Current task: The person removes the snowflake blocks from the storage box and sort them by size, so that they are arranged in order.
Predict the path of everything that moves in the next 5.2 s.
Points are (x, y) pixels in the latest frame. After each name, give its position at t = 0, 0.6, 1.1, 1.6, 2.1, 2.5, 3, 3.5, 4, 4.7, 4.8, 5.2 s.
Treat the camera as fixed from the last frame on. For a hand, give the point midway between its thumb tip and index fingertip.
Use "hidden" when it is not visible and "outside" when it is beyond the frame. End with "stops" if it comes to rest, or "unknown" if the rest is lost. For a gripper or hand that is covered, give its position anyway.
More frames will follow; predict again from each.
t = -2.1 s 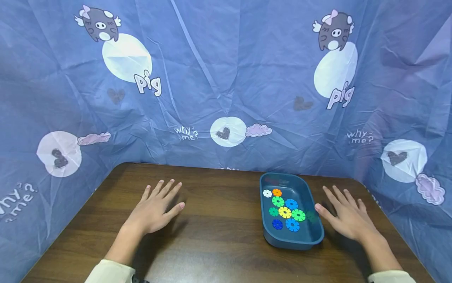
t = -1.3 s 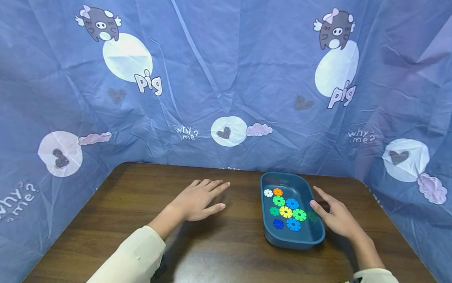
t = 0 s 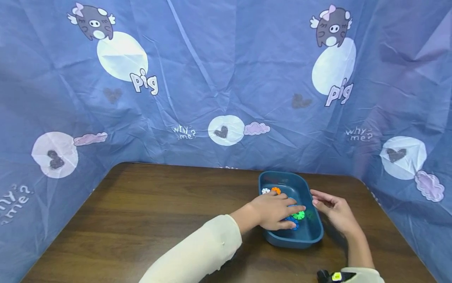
light blue snowflake block: (293, 223) (293, 223) (293, 224) (295, 221) (296, 216) (287, 195) (257, 170) (242, 177) stops
left hand: (295, 214) (294, 220) (289, 220) (290, 218) (293, 209) (284, 188) (252, 164) (236, 173) (238, 175) (239, 172) (241, 169) (258, 166)

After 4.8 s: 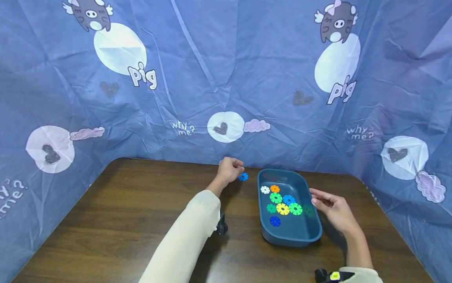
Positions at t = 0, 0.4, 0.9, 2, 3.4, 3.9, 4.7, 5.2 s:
yellow snowflake block: (282, 208) (282, 208) (282, 208) (286, 210) (261, 168) (236, 168) (232, 175) (232, 175)
left hand: (240, 166) (258, 163) (279, 184) (283, 207) (256, 163) (231, 163) (226, 170) (226, 168)

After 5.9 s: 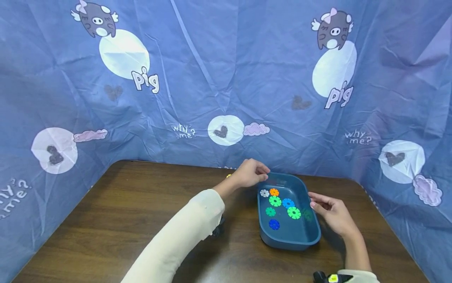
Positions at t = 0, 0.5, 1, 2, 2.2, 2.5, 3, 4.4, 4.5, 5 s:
light green snowflake block: (294, 213) (294, 213) (295, 213) (293, 214) (291, 211) (288, 199) (272, 181) (214, 175) (213, 175) (217, 176)
left hand: (264, 173) (284, 192) (292, 205) (289, 209) (287, 204) (283, 192) (266, 175) (210, 171) stops

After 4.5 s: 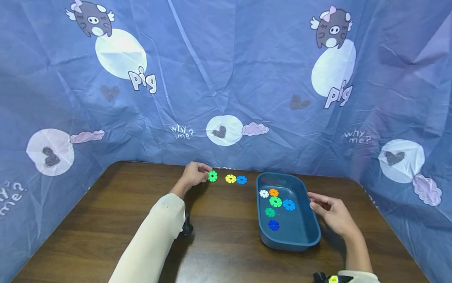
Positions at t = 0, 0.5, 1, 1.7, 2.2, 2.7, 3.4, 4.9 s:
left hand: (208, 172) (211, 173) (214, 172) (215, 171) (236, 166) (260, 171) (284, 190) (287, 207)

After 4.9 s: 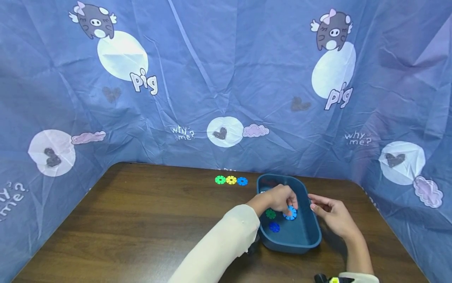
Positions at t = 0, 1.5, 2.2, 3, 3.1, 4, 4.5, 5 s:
light blue snowflake block: (290, 213) (243, 178) (207, 176) (210, 179) stops
left hand: (288, 209) (238, 172) (203, 172) (203, 173) (203, 172) (238, 166) (265, 177) (281, 196)

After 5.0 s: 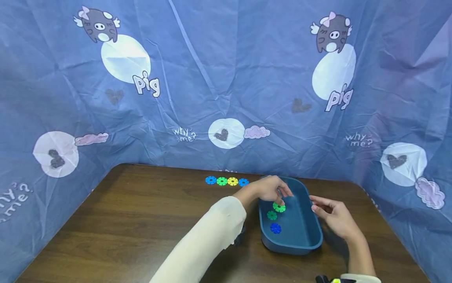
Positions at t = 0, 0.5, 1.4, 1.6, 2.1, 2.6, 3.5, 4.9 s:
light green snowflake block: (279, 208) (279, 207) (290, 214) (290, 213) (291, 209) (278, 185) (218, 171) (200, 179)
left hand: (282, 197) (281, 199) (287, 210) (286, 211) (286, 202) (272, 180) (214, 166) (196, 172)

